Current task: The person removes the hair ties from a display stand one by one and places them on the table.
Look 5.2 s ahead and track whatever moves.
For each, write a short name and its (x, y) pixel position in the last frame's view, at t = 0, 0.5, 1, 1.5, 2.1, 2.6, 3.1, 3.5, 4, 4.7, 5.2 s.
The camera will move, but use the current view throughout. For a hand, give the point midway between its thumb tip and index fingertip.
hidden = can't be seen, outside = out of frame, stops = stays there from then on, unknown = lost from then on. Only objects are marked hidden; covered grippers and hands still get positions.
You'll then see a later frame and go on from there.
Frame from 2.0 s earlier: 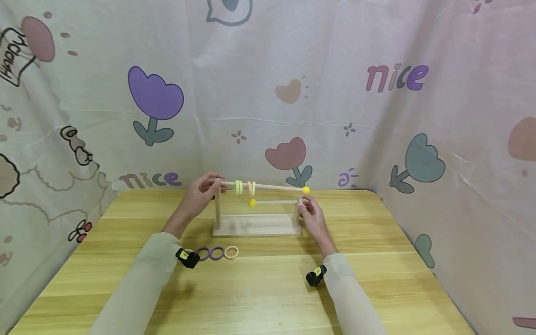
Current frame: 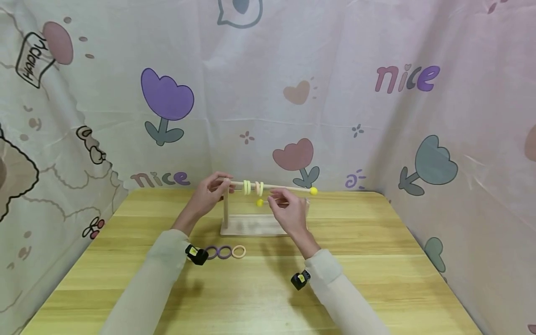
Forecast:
pale yellow hair tie: (261, 188) (261, 188) (261, 188) (261, 188) (262, 188) (267, 188) (272, 189) (279, 189) (288, 190) (295, 192) (301, 193)
right hand: (264, 196) (258, 195) (255, 194) (256, 192) (256, 192) (264, 190) (271, 189) (277, 188) (286, 188) (295, 190) (301, 192)

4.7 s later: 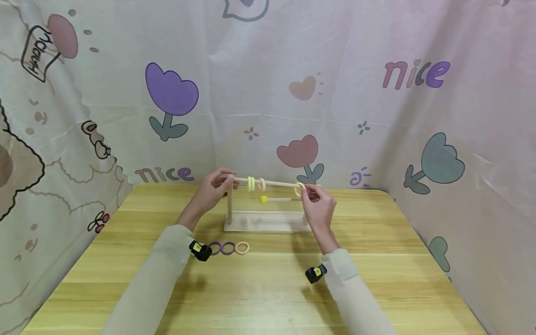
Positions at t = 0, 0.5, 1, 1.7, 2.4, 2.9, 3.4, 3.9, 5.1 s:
pale yellow hair tie: (300, 190) (305, 191) (310, 191) (316, 190) (320, 190) (328, 189) (328, 185) (311, 192) (282, 215)
right hand: (299, 188) (305, 189) (311, 189) (318, 188) (322, 187) (331, 186) (331, 183) (311, 188) (280, 212)

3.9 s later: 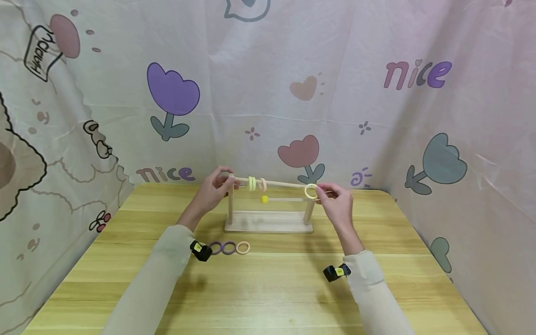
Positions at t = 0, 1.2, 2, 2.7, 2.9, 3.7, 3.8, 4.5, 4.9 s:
pale yellow hair tie: (312, 192) (283, 215) (276, 224) (270, 231) (268, 233) (263, 241) (262, 242) (260, 245) (259, 245)
right hand: (312, 188) (281, 212) (272, 221) (266, 229) (264, 231) (259, 238) (259, 238) (255, 241) (254, 241)

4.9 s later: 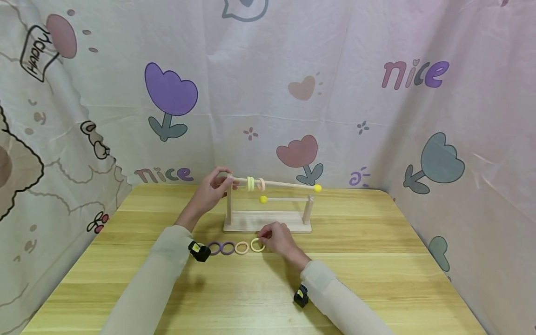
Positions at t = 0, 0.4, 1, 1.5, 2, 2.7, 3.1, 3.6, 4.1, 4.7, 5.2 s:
peach pink hair tie: (262, 184) (262, 184) (262, 184) (262, 184) (262, 184) (263, 184) (264, 185) (273, 185) (282, 185) (291, 186) (298, 186)
right hand: (253, 242) (252, 243) (252, 245) (254, 233) (258, 209) (257, 192) (261, 190) (271, 189) (280, 189) (290, 188) (299, 190)

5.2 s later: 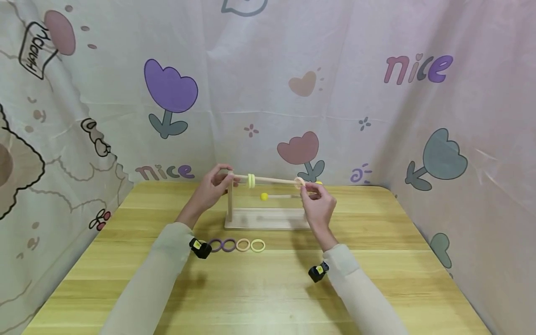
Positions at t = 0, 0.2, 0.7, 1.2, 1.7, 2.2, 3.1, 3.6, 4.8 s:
peach pink hair tie: (299, 183) (302, 184) (311, 186) (317, 187) (318, 188) (321, 188) (332, 184) (314, 198) (298, 220)
right hand: (300, 187) (303, 187) (311, 190) (318, 191) (320, 190) (323, 188) (334, 186) (316, 197) (298, 219)

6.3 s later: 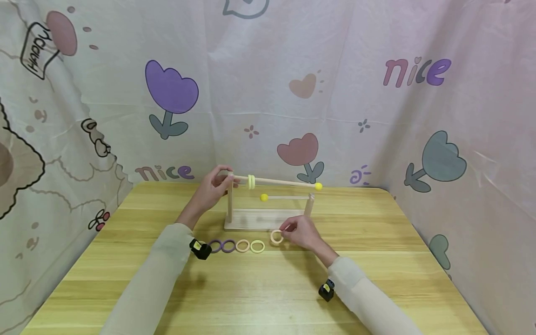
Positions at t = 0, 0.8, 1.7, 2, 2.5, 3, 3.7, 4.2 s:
peach pink hair tie: (276, 236) (273, 242) (272, 243) stops
right hand: (276, 236) (271, 241) (270, 242) (269, 243) (268, 244) (268, 245) (269, 243) (270, 231)

